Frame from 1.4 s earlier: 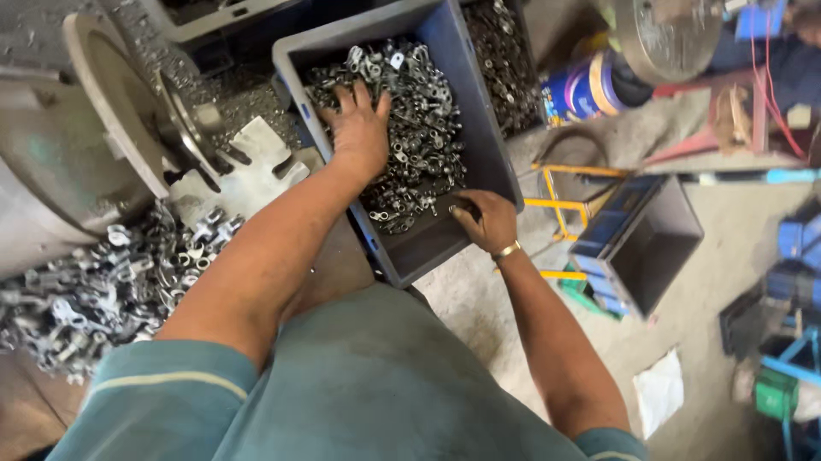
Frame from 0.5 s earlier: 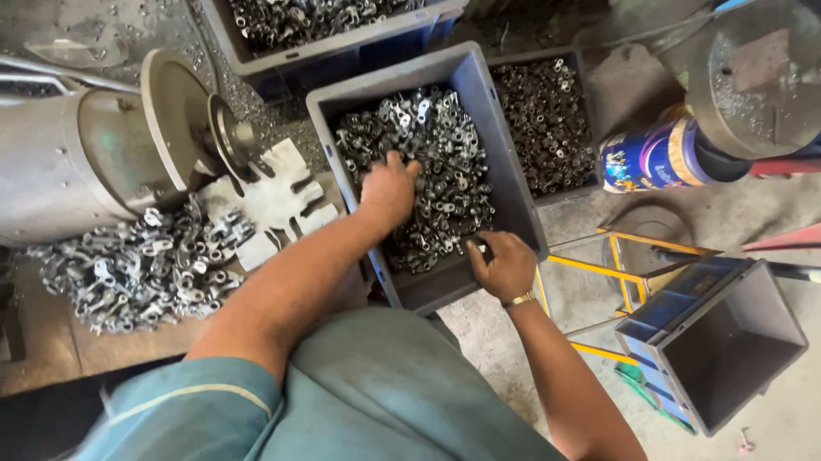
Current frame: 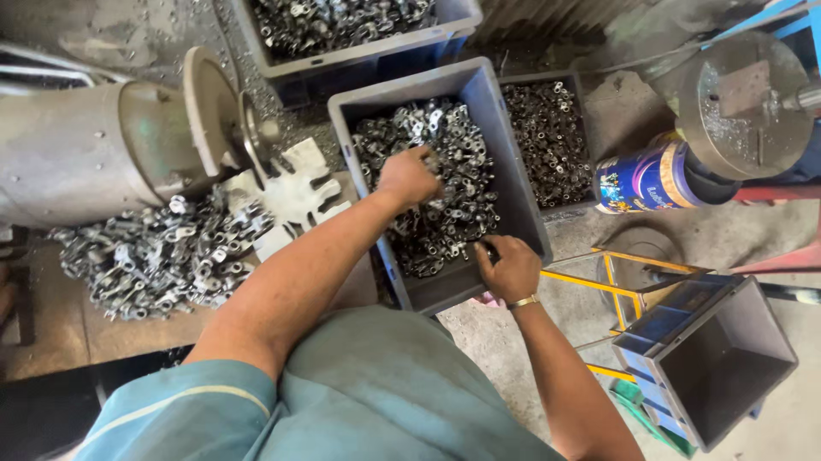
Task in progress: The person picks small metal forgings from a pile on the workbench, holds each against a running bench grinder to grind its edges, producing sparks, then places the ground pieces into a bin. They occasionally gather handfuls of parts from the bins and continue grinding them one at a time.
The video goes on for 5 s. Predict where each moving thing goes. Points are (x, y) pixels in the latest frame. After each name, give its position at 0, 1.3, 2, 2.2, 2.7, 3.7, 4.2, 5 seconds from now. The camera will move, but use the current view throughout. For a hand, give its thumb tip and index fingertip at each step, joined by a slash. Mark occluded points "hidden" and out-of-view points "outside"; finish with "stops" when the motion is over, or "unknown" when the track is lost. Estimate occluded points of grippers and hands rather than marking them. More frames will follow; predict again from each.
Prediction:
small metal forging: (432, 163) hidden (298, 207) (293, 199) (282, 177) (293, 60) hidden hidden
small metal forging: hidden hidden hidden hidden hidden (255, 243) (285, 193) (269, 162)
left hand: (445, 189)/(441, 151) (257, 255)/(201, 201) (311, 223)/(300, 192) (289, 207)/(272, 185) (253, 220)/(239, 195) (263, 238)/(255, 234) (265, 233)/(256, 213) (274, 283)/(268, 269)
right hand: (474, 242)/(485, 237) (303, 234)/(288, 211) (287, 163)/(285, 145) (295, 188)/(294, 163) (287, 196)/(295, 167) (312, 112)/(324, 98) (290, 206)/(296, 182) (268, 175)/(289, 157)

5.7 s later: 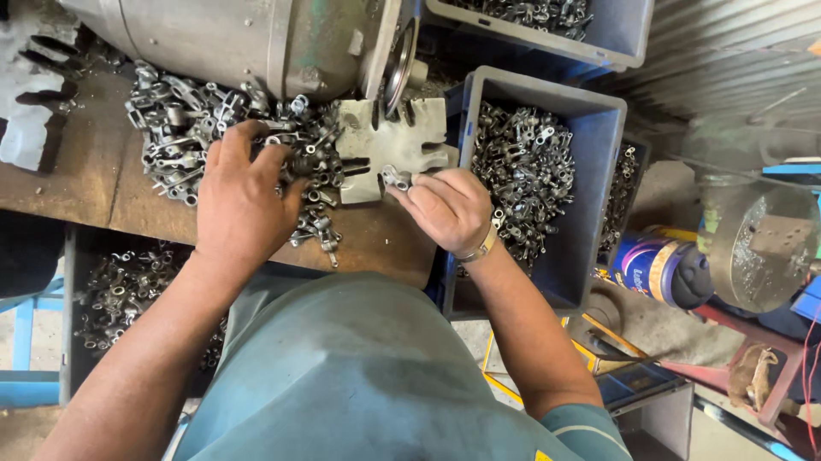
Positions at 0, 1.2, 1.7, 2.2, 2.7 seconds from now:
small metal forging: hidden (372, 195) (390, 134) (386, 117) (395, 157)
left hand: (302, 185)/(287, 153) (364, 188)/(366, 185) (376, 237)/(374, 213) (361, 246)/(362, 223) (334, 171)/(326, 142)
right hand: (392, 188)/(417, 192) (373, 213)/(388, 191) (378, 150)/(401, 137) (381, 129)/(407, 124) (393, 171)/(409, 171)

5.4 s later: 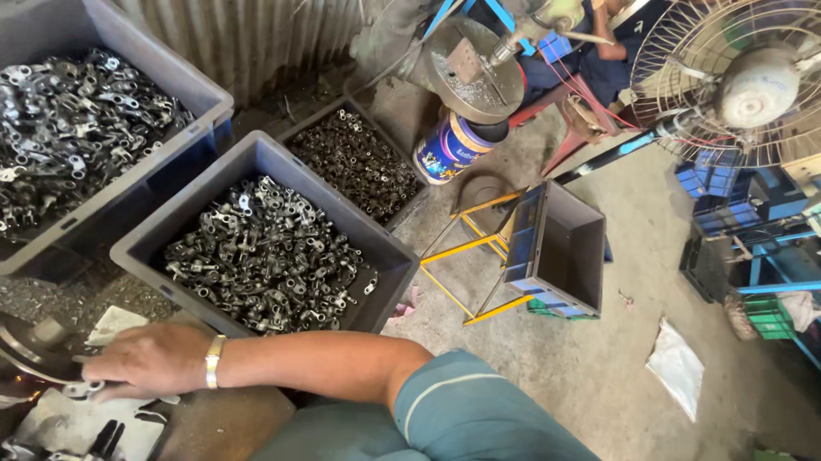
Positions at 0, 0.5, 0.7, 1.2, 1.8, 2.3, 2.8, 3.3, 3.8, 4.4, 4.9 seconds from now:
small metal forging: hidden hidden hidden hidden (68, 379) (111, 417) hidden hidden hidden hidden hidden
small metal forging: hidden hidden hidden hidden hidden hidden outside (103, 402) (74, 380) (86, 385) outside
right hand: (42, 426)/(44, 393) (187, 460)/(168, 459) (193, 460)/(177, 460) (197, 441)/(185, 440) (86, 384)/(98, 366) (145, 406)/(132, 409) (71, 346)/(68, 338) (116, 412)/(111, 387) (77, 400)/(93, 366) (99, 399)/(114, 371) outside

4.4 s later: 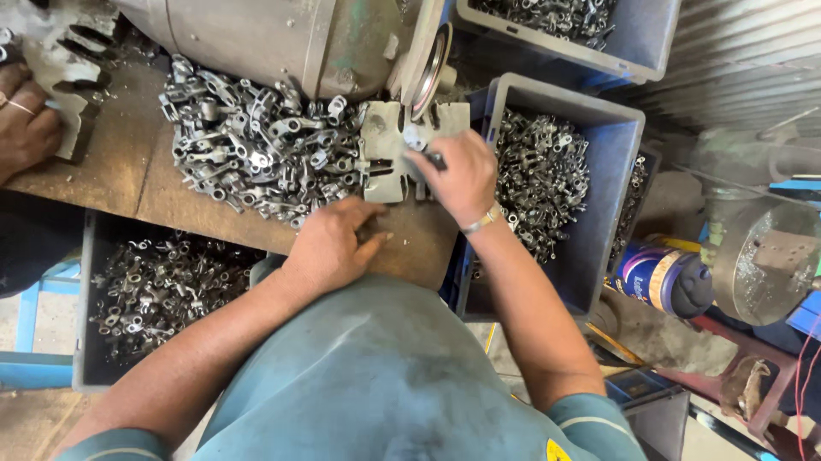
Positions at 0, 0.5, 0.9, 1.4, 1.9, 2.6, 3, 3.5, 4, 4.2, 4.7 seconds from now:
small metal forging: (414, 138) (400, 221) (393, 232) (511, 112) hidden hidden hidden hidden hidden hidden hidden
small metal forging: hidden hidden hidden hidden hidden (419, 155) (415, 124) (418, 157) hidden hidden hidden
small metal forging: hidden hidden hidden hidden hidden hidden hidden hidden hidden (404, 193) (414, 130)
left hand: (383, 233)/(381, 205) (389, 223)/(393, 210) (385, 233)/(385, 214) (361, 106)/(369, 73) (361, 130)/(369, 102) (412, 194)/(403, 173) (405, 236)/(403, 212) (346, 175)/(357, 149) (392, 175)/(388, 162) (402, 179)/(403, 173) (413, 245)/(412, 222)
right hand: (405, 153)/(433, 152) (402, 232)/(417, 224) (400, 242)/(403, 237) (491, 124)/(501, 129) (429, 187)/(440, 184) (414, 167)/(432, 156) (406, 133)/(432, 128) (413, 169)/(438, 169) (412, 200)/(433, 168) (405, 204)/(421, 187) (407, 138)/(429, 134)

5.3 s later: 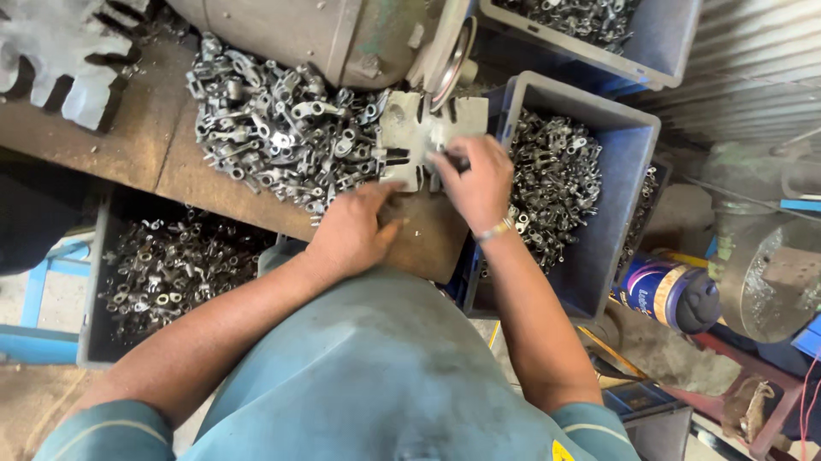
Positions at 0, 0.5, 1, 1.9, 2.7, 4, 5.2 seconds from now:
small metal forging: (436, 138) (411, 165) (409, 161) (436, 134) (428, 114) hidden hidden
small metal forging: hidden (359, 239) (358, 192) (384, 195) (381, 234) hidden hidden
left hand: (404, 223)/(407, 185) (361, 248)/(364, 231) (374, 202)/(363, 175) (410, 210)/(405, 196) (403, 248)/(399, 233) (344, 171)/(350, 165) (390, 212)/(388, 197)
right hand: (423, 159)/(447, 152) (384, 170)/(402, 135) (392, 171)/(406, 139) (421, 144)/(452, 138) (418, 119)/(449, 120) (370, 131)/(362, 103) (419, 144)/(447, 134)

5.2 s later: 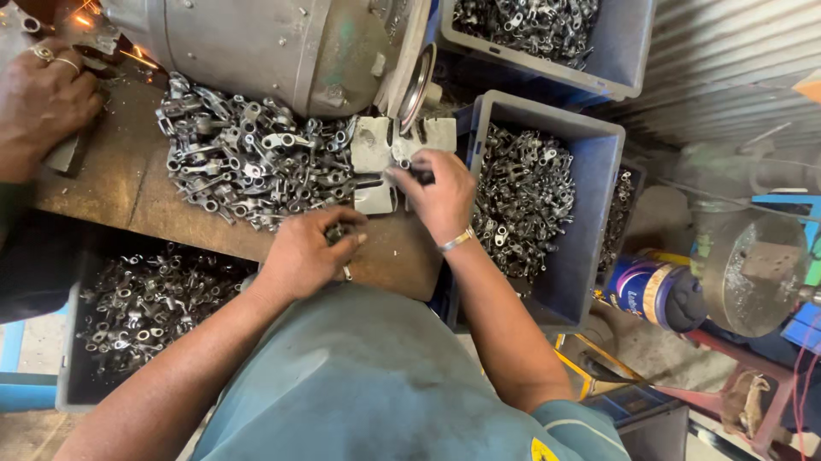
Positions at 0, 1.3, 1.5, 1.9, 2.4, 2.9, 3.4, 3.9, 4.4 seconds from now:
small metal forging: (404, 161) hidden hidden (397, 187) (402, 144) hidden hidden hidden hidden
handful of metal forgings: (339, 232) hidden hidden (332, 252) (318, 259) (296, 235) (324, 211) (350, 187) (342, 244)
small metal forging: hidden hidden hidden hidden hidden hidden hidden (390, 178) (395, 136)

